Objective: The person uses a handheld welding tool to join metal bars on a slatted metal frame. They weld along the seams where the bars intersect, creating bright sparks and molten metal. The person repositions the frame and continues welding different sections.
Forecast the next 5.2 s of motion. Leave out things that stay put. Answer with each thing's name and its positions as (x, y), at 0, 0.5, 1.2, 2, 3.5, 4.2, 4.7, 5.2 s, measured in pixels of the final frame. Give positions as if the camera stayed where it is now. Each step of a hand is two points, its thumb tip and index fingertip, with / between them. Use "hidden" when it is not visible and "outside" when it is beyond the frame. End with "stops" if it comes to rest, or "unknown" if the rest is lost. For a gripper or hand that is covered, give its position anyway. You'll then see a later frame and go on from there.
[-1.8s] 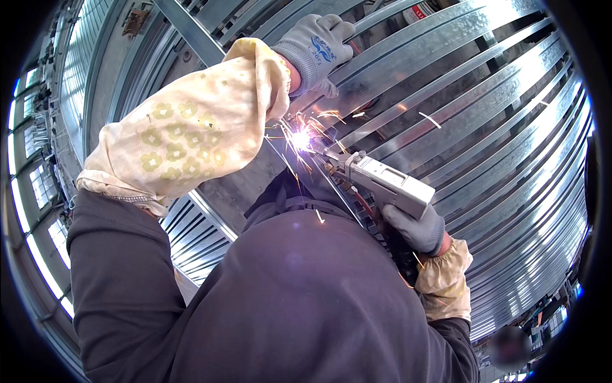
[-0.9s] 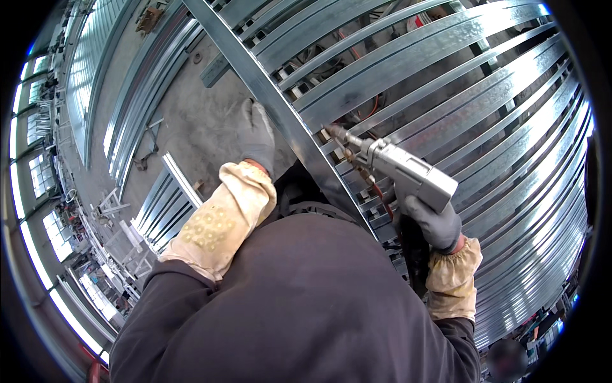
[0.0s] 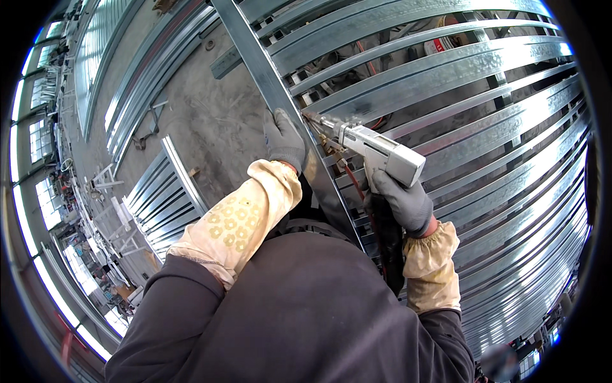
silver handheld laser welding gun: (379, 151) (379, 152) (380, 155) (383, 160) (381, 157) (379, 158) (380, 159) (397, 161)
right hand: (375, 171)/(367, 163) (373, 173)/(365, 168) (375, 177)/(367, 168) (377, 185)/(369, 179) (375, 179)/(367, 173) (374, 180)/(366, 175) (375, 182)/(366, 177) (396, 183)/(385, 172)

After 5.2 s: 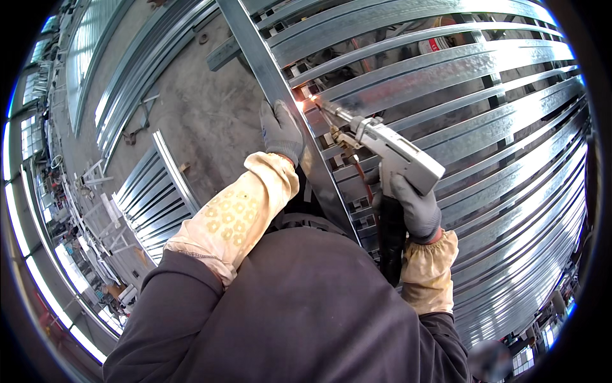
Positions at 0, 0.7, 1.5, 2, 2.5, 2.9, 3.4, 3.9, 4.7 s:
silver handheld laser welding gun: (396, 153) (517, 371) hidden hidden hidden (458, 219) (410, 190) (405, 186) (404, 181)
left hand: (278, 102)/(274, 98) (285, 98)/(277, 91) (290, 115)/(293, 107) (301, 214)/(303, 201) (350, 215)/(340, 195) (406, 186)/(400, 153) (408, 176)/(399, 146) (407, 176)/(399, 146) (405, 171)/(401, 144)
right hand: (396, 175)/(383, 164) (503, 378)/(510, 350) unknown

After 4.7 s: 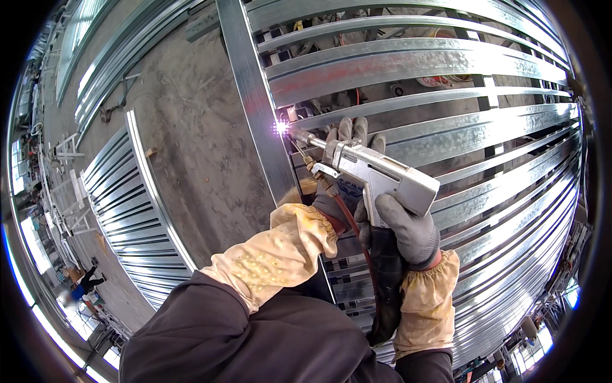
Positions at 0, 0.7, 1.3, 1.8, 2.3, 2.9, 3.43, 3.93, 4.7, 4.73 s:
silver handheld laser welding gun: (381, 173) (381, 175) (381, 177) (382, 180) (386, 182) (401, 203) (388, 207) (384, 203) stops
left hand: (381, 169)/(379, 135) (378, 166)/(376, 137) (381, 167)/(378, 137) (379, 164)/(377, 136) (381, 163)/(378, 135) (377, 231)/(381, 194) (370, 233)/(366, 201) (368, 234)/(372, 205) stops
right hand: (377, 201)/(367, 187) (374, 203)/(366, 187) (377, 203)/(365, 196) (381, 205)/(366, 203) (381, 211)/(371, 197) (405, 229)/(389, 231) (393, 229)/(376, 229) (390, 226)/(371, 226) (383, 227)/(373, 231) (383, 227)/(373, 231)

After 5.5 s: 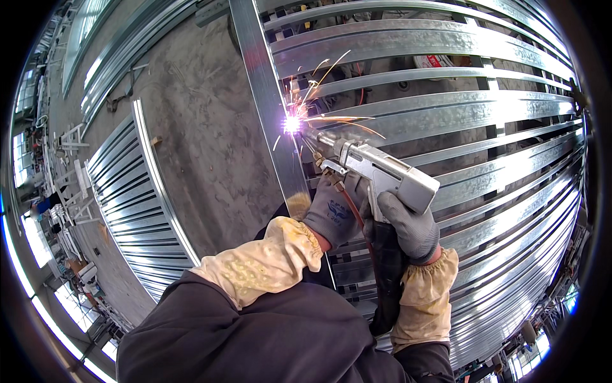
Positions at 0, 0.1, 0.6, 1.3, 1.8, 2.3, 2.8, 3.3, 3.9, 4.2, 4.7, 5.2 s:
silver handheld laser welding gun: (382, 171) (383, 172) (384, 174) (384, 179) (385, 183) (386, 189) (387, 194) (387, 198) (387, 204) (386, 207) (386, 212) (386, 216)
left hand: (364, 210)/(366, 183) (365, 209)/(364, 181) (366, 208)/(367, 183) (368, 208)/(367, 183) (370, 208)/(372, 181) (363, 236)/(371, 208) (353, 273)/(366, 239) (353, 276)/(363, 243) (355, 277)/(368, 246) (358, 280)/(367, 248) (355, 281)/(370, 252) (354, 282)/(366, 255)
right hand: (380, 197)/(375, 178) (380, 199)/(372, 181) (380, 203)/(373, 184) (379, 205)/(374, 188) (380, 209)/(373, 195) (381, 215)/(374, 200) (381, 220)/(373, 208) (382, 226)/(376, 214) (381, 232)/(379, 207) (378, 236)/(375, 213) (379, 237)/(377, 214) (379, 241)/(375, 228)

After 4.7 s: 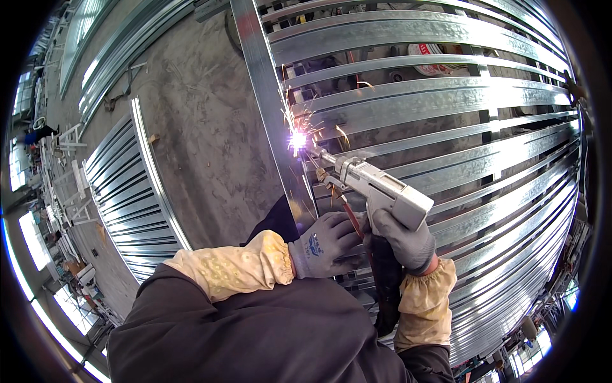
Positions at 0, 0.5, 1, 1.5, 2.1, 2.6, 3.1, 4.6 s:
silver handheld laser welding gun: (382, 190) (382, 194) (387, 202) (378, 168) (370, 160) (370, 160) (370, 161) (372, 168)
left hand: (353, 266)/(368, 234) (353, 267)/(363, 238) (357, 269)/(366, 247) (353, 248)/(352, 226) (349, 234)/(351, 214) (347, 235)/(348, 215) (349, 236)/(350, 217) (349, 244)/(353, 223)
right hand: (376, 215)/(373, 193) (376, 219)/(372, 207) (378, 230)/(376, 214) (370, 195)/(366, 182) (363, 188)/(359, 174) (362, 188)/(358, 174) (363, 189)/(358, 176) (367, 195)/(362, 185)

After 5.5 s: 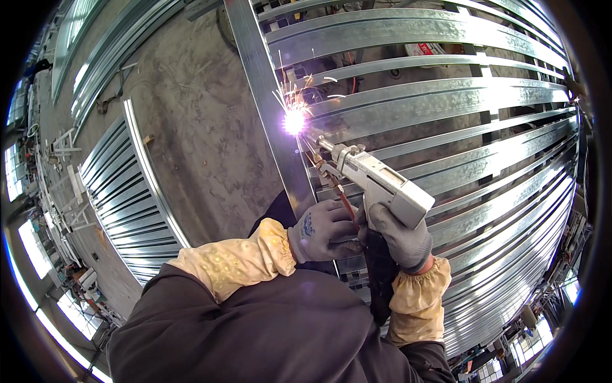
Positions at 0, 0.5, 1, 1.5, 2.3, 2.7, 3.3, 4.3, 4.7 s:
silver handheld laser welding gun: (379, 180) (384, 181) (380, 174) (378, 167) (399, 170) (486, 226) (461, 287) hidden hidden
left hand: (356, 251)/(360, 231) (358, 250)/(363, 231) (355, 244)/(359, 225) (354, 238)/(354, 222) (353, 244)/(363, 224) (328, 229)/(329, 201) (336, 212)/(329, 173) (338, 207)/(330, 170) (333, 200)/(325, 165)
right hand: (372, 211)/(368, 194) (377, 213)/(376, 190) (373, 205)/(372, 184) (371, 196)/(369, 179) (390, 201)/(384, 192) (487, 250)/(463, 243) (457, 304)/(439, 294) outside outside

